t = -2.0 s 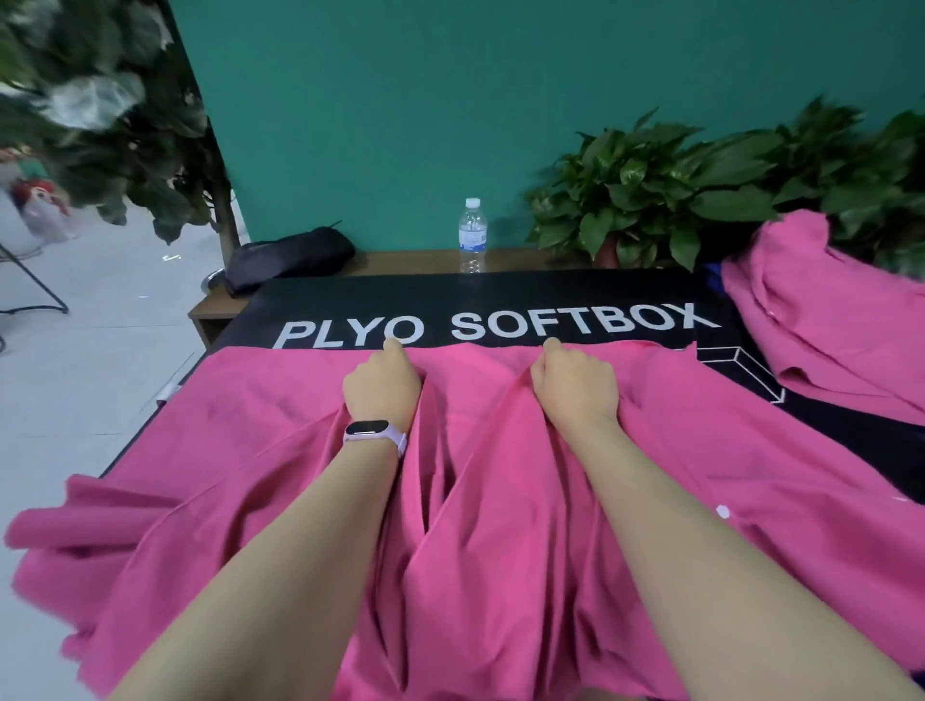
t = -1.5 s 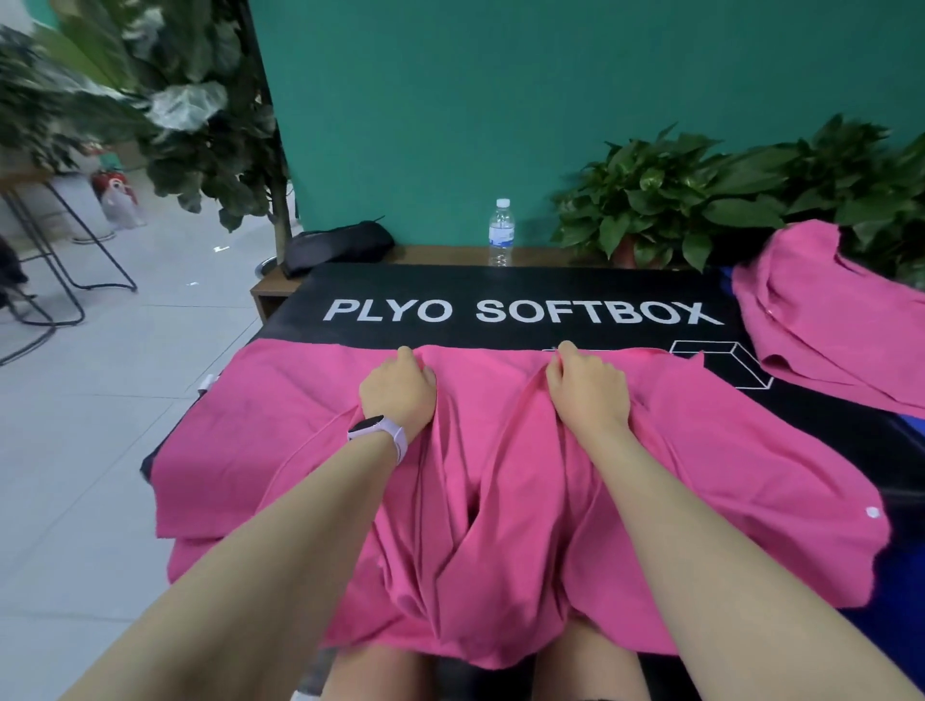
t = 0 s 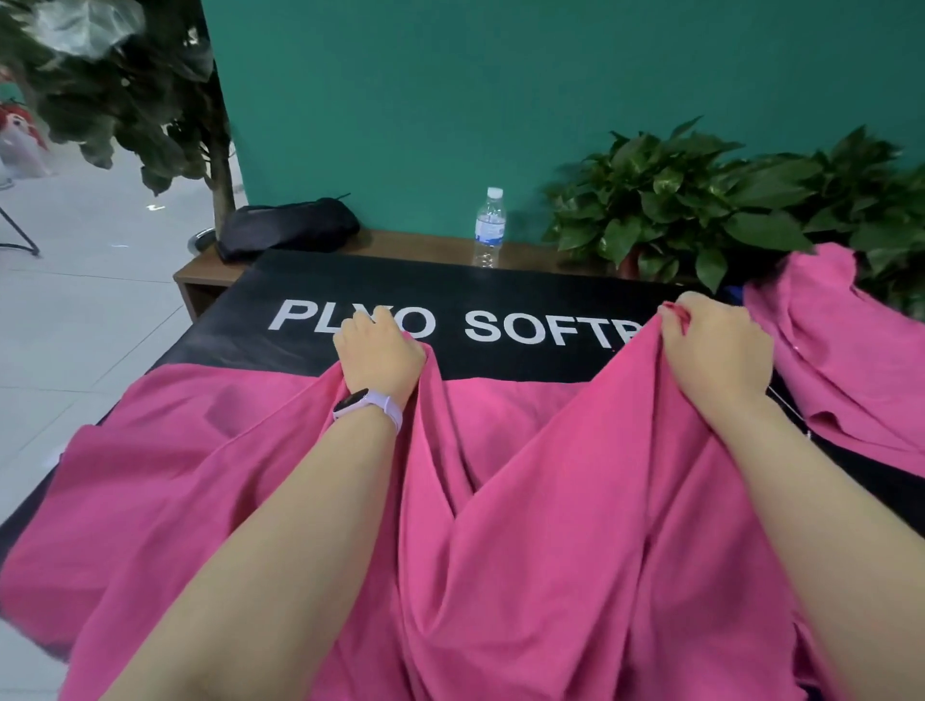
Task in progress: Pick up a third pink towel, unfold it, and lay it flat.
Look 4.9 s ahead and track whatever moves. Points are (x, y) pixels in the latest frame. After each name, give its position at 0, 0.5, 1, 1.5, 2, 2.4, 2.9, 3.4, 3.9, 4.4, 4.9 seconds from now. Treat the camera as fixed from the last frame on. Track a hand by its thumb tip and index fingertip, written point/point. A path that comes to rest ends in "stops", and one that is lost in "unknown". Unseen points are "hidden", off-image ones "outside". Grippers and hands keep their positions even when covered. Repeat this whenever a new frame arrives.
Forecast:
pink towel: (491, 549) (518, 544) (550, 520) (564, 515) (558, 515) (559, 512) (569, 508) (567, 518) (522, 539) (547, 539) (547, 535)
left hand: (394, 340)/(385, 334) (501, 348)/(517, 352) (620, 412)/(617, 426) (624, 411)/(621, 422) (624, 410)/(625, 421) (624, 408)/(627, 420) (635, 402)/(631, 417) (626, 436)/(621, 452) (575, 391)/(534, 400) (539, 387)/(519, 401) (541, 367)/(520, 387)
right hand: (669, 309)/(678, 326) (669, 379)/(682, 404) (710, 369)/(693, 385) (720, 396)/(728, 410) (774, 364)/(790, 381) (759, 385)/(766, 374) (706, 374)/(717, 388) (753, 390)/(761, 401) (773, 397)/(776, 403) (786, 399)/(793, 407) (790, 379)/(794, 393)

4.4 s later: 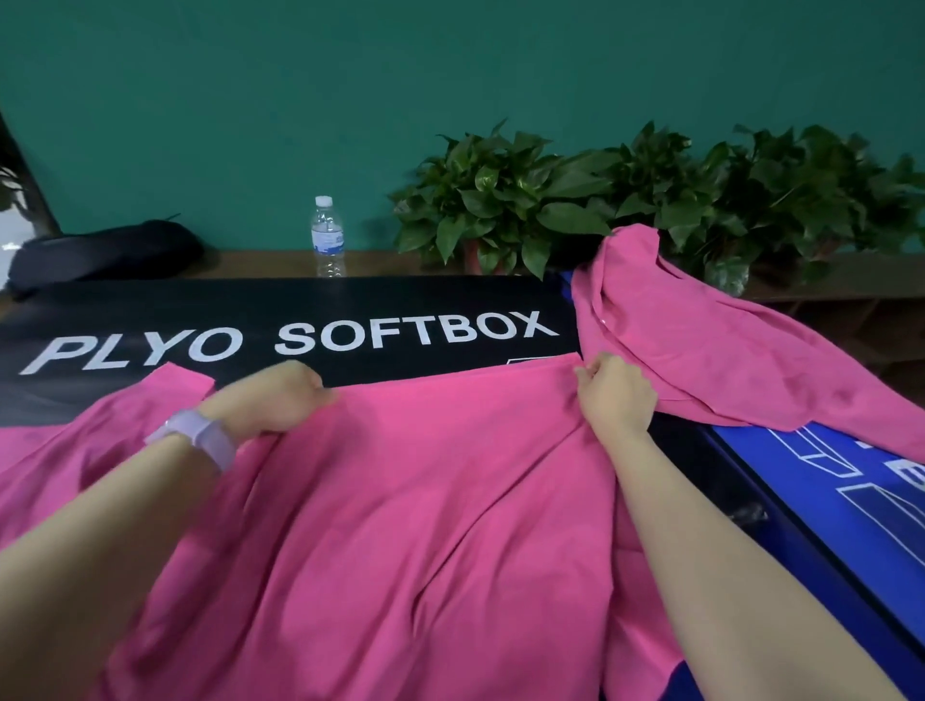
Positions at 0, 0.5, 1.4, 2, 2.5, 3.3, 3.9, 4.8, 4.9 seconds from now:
pink towel: (354, 549) (356, 546) (346, 555) (309, 572) (270, 575) (275, 568) (259, 571) (257, 568) (257, 561)
left hand: (334, 394)/(305, 412) (336, 373)/(315, 397) (328, 375)/(318, 380) (297, 372)/(310, 364) (76, 398)/(49, 408) outside outside outside outside
right hand: (583, 370)/(592, 377) (584, 351)/(589, 363) (582, 357)/(589, 342) (322, 372)/(314, 368) (288, 417)/(256, 409) (253, 400)/(256, 414) (241, 398)/(255, 414) (257, 395)/(251, 401) (258, 396)/(253, 400)

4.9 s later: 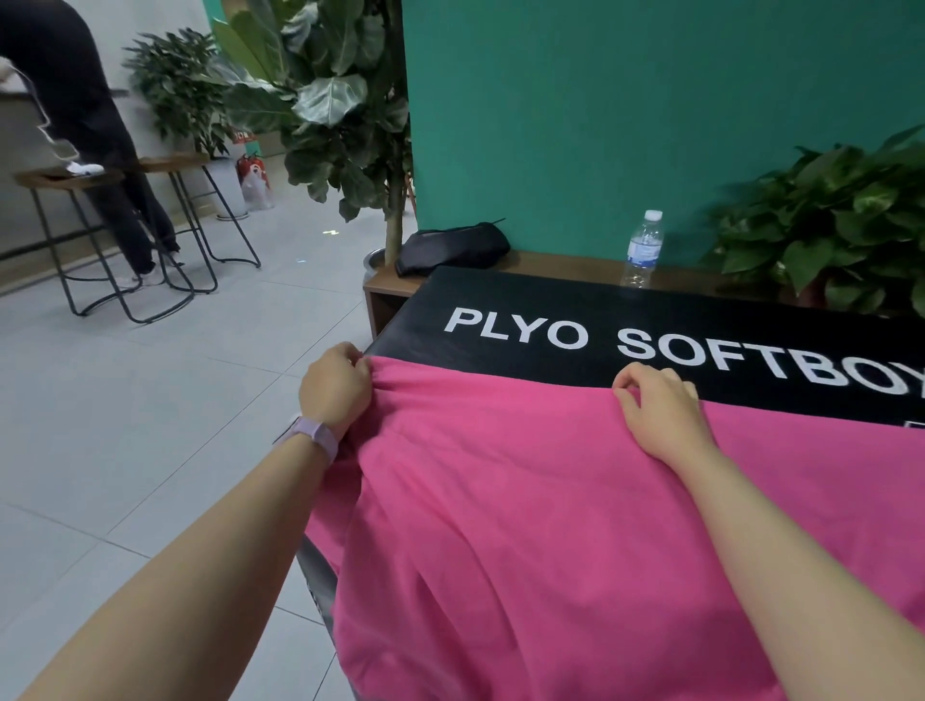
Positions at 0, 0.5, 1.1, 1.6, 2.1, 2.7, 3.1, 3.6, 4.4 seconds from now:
pink towel: (614, 535) (608, 532) (620, 537) (597, 541) (542, 556) (536, 543) (526, 563) (555, 567) (635, 612)
left hand: (365, 361)/(364, 369) (362, 349)/(349, 356) (335, 346)/(324, 348) (360, 473)/(332, 511) (216, 537)/(186, 577) (306, 559)/(330, 544) (234, 498)/(225, 544) (367, 449)/(385, 429) (472, 489)/(441, 436)
right hand: (624, 390)/(619, 393) (590, 402)/(587, 407) (575, 403)/(582, 405) (407, 414)/(407, 383) (409, 423)/(407, 394) (404, 432)/(407, 393) (417, 423)/(405, 396) (433, 403)/(415, 388) (749, 496)/(794, 465)

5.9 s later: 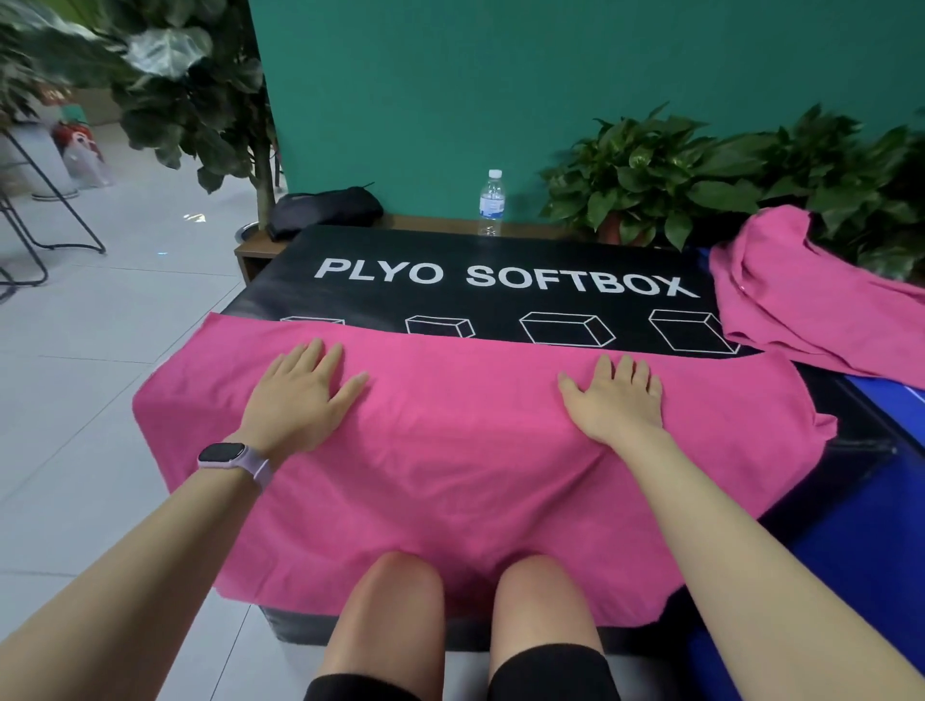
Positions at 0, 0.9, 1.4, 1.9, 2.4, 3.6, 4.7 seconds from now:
pink towel: (477, 448) (479, 440) (474, 414) (484, 421) (479, 422) (476, 367) (473, 390)
left hand: (362, 376)/(335, 348) (436, 352)/(374, 325) (438, 323)/(383, 302) (444, 351)/(415, 348) (432, 364)/(379, 332) (422, 296)/(391, 295) (418, 364)/(366, 323)
right hand: (564, 374)/(610, 355) (577, 360)/(599, 337) (598, 319)/(599, 340) (568, 352)/(586, 341) (518, 370)/(545, 339) (517, 296)/(528, 294) (506, 370)/(523, 337)

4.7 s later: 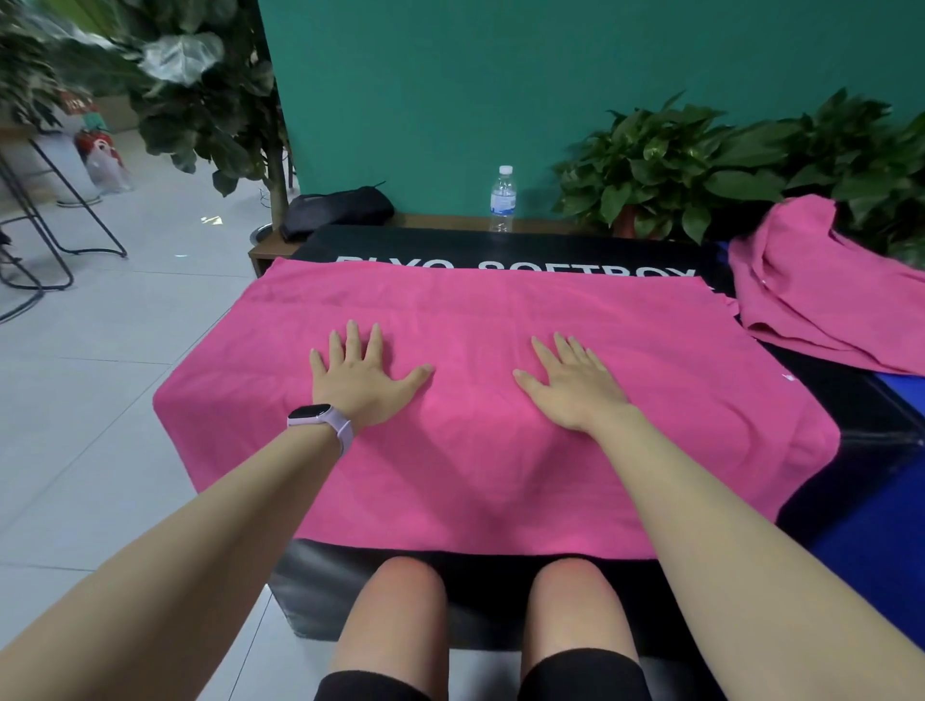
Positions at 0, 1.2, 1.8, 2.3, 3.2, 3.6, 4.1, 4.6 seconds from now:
pink towel: (484, 390) (475, 345) (484, 330) (477, 319) (501, 323) (501, 318) (498, 316) (490, 316)
left hand: (428, 365)/(376, 324) (443, 291)/(407, 274) (424, 281)/(411, 290) (563, 361)/(539, 332) (623, 336)/(602, 327) (600, 293)/(588, 272) (617, 293)/(594, 280) (659, 342)/(643, 314)
right hand: (518, 369)/(535, 336) (508, 293)/(524, 274) (526, 288)/(533, 294) (686, 365)/(696, 348) (698, 331)/(702, 322) (608, 276)/(603, 259) (671, 282)/(690, 277) (684, 357)/(682, 338)

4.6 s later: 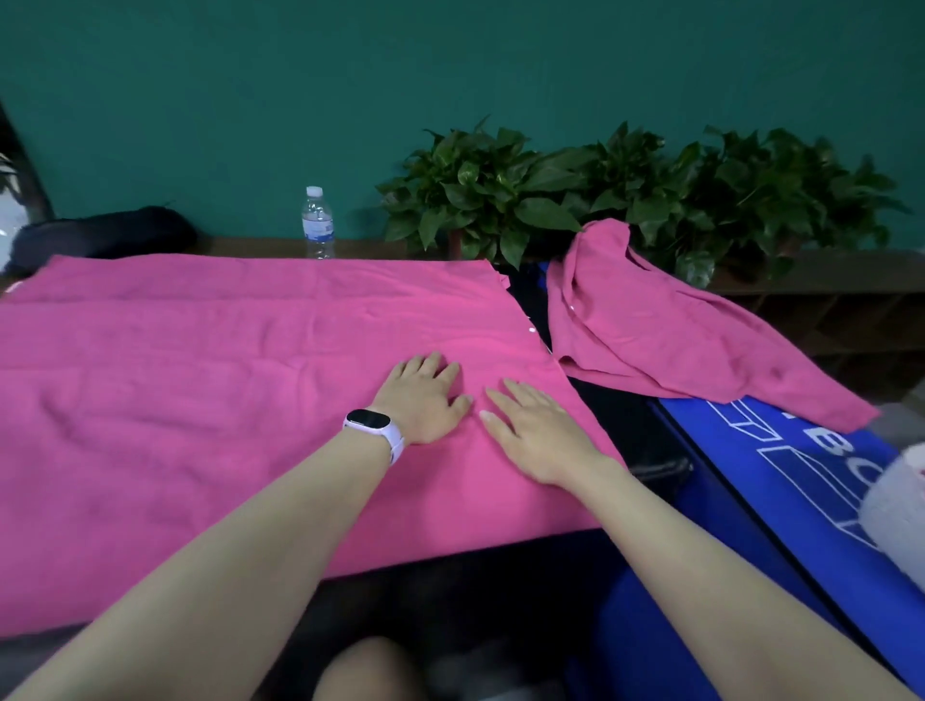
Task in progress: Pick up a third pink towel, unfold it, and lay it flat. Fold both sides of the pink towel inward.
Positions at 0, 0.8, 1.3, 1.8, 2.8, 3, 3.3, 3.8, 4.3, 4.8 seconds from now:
pink towel: (260, 390) (253, 432) (232, 444) (219, 439) (291, 338) (289, 342) (274, 392) (263, 411) (266, 408) (283, 407)
left hand: (466, 395)/(453, 361) (443, 573)/(474, 482) (386, 621)/(423, 596) (332, 511)/(326, 517) (330, 321)/(293, 331) (327, 328)/(297, 335) (325, 378)/(294, 383) (288, 395)/(284, 396) (280, 390)/(287, 391) (213, 441)/(208, 405)
right hand: (485, 415)/(490, 387) (575, 553)/(534, 484) (580, 564)/(544, 495) (646, 446)/(631, 443) (529, 321)/(538, 326) (536, 330)/(542, 336) (558, 365)/(568, 369) (316, 431)/(321, 397) (502, 383)/(522, 362) (266, 411)/(251, 373)

